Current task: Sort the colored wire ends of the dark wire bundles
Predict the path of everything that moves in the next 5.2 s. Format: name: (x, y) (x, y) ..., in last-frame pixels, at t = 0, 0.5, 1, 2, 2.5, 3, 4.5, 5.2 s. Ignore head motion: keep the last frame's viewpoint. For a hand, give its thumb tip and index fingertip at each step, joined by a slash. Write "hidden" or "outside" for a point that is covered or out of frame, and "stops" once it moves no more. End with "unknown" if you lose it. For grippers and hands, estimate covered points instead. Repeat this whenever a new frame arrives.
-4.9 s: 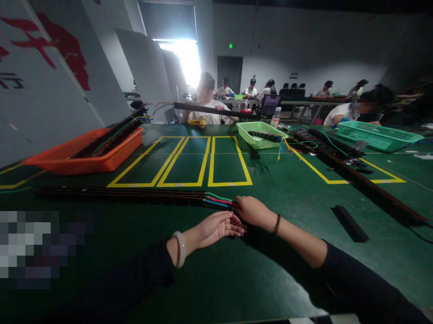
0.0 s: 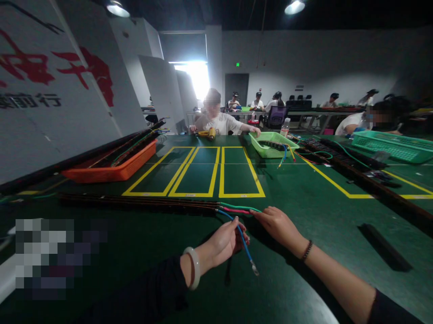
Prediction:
left hand: (238, 218)/(243, 227) (237, 218)/(243, 229) (237, 215)/(249, 225) (249, 231)/(256, 241) (250, 231)/(258, 244) (244, 219)/(259, 230) (239, 219)/(243, 223) (239, 216)/(252, 224)
right hand: (258, 217)/(251, 213) (251, 264)/(242, 246) (263, 244)/(248, 230) (246, 222)/(243, 204) (246, 227)/(242, 214) (246, 222)/(251, 223) (243, 232)/(249, 226) (258, 213)/(258, 213)

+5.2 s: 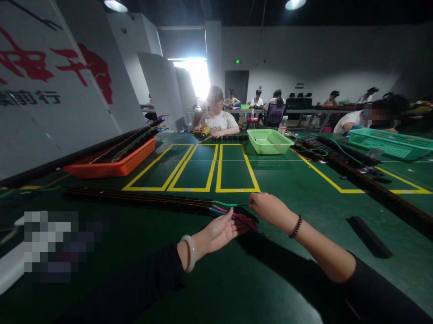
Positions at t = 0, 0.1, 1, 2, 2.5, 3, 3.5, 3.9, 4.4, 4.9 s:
left hand: (234, 208)/(245, 216) (233, 208)/(244, 217) (236, 211)/(245, 217) (236, 212)/(238, 219) (237, 213)/(246, 221) (240, 217)/(246, 222) (240, 216)/(245, 225) (240, 217)/(247, 225) (238, 212)/(249, 219) (235, 208)/(245, 219)
right hand: (252, 206)/(252, 205) (250, 202)/(251, 203) (247, 222)/(246, 222) (237, 238)/(235, 220) (255, 217)/(247, 217) (245, 206)/(243, 202) (239, 217)/(239, 206) (242, 214)/(248, 218) (240, 216)/(248, 219) (235, 216)/(243, 222)

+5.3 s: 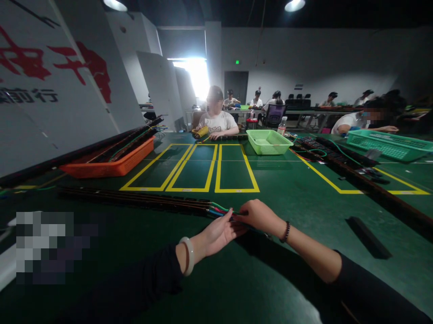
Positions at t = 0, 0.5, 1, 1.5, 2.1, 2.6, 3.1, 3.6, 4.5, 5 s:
left hand: (234, 209)/(242, 217) (235, 212)/(237, 216) (235, 212)/(240, 217) (234, 210)/(243, 217) (232, 210)/(240, 218) (234, 211)/(242, 218) (234, 211)/(241, 218) (234, 213)/(238, 219) (235, 211)/(242, 227) (236, 218)/(241, 226)
right hand: (235, 216)/(245, 222) (239, 223)/(238, 223) (240, 229)/(246, 222) (251, 217)/(253, 218) (249, 208)/(255, 207) (243, 222)/(243, 221) (245, 215)/(248, 218) (241, 211)/(249, 210) (253, 218)/(246, 220) (244, 211)/(242, 205)

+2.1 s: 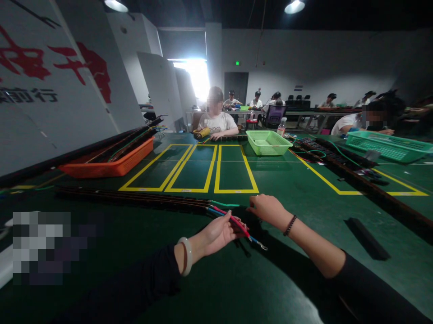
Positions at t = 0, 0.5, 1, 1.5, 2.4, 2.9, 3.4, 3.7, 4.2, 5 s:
long dark wire bundle with green, red and blue wire ends: (153, 200) (154, 200) (154, 199) (154, 198) (154, 198) (152, 199) (152, 199) (167, 195) (192, 200) (185, 200)
left hand: (232, 211)/(239, 219) (233, 212)/(241, 218) (233, 211)/(240, 218) (233, 214)/(237, 220) (234, 212)/(241, 228) (235, 218)/(240, 226) (237, 222)/(243, 236) (233, 218)/(240, 216) (237, 233)/(236, 209) (242, 253)/(253, 230)
right hand: (248, 208)/(254, 208) (242, 223)/(242, 221) (244, 215)/(247, 218) (240, 212)/(249, 211) (253, 219)/(245, 221) (243, 212)/(241, 206) (230, 212)/(234, 209) (246, 205)/(252, 202) (278, 211)/(282, 203) (219, 216)/(219, 204)

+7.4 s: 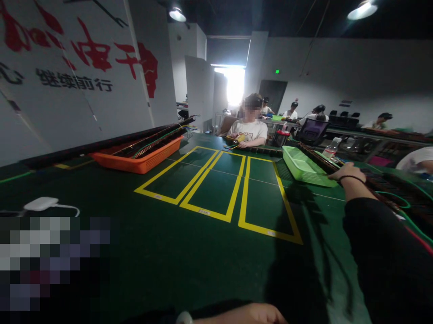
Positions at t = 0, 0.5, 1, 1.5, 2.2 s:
long dark wire bundle with green, red and blue wire ends: (323, 161) (322, 164) (325, 165) (328, 167) (341, 175)

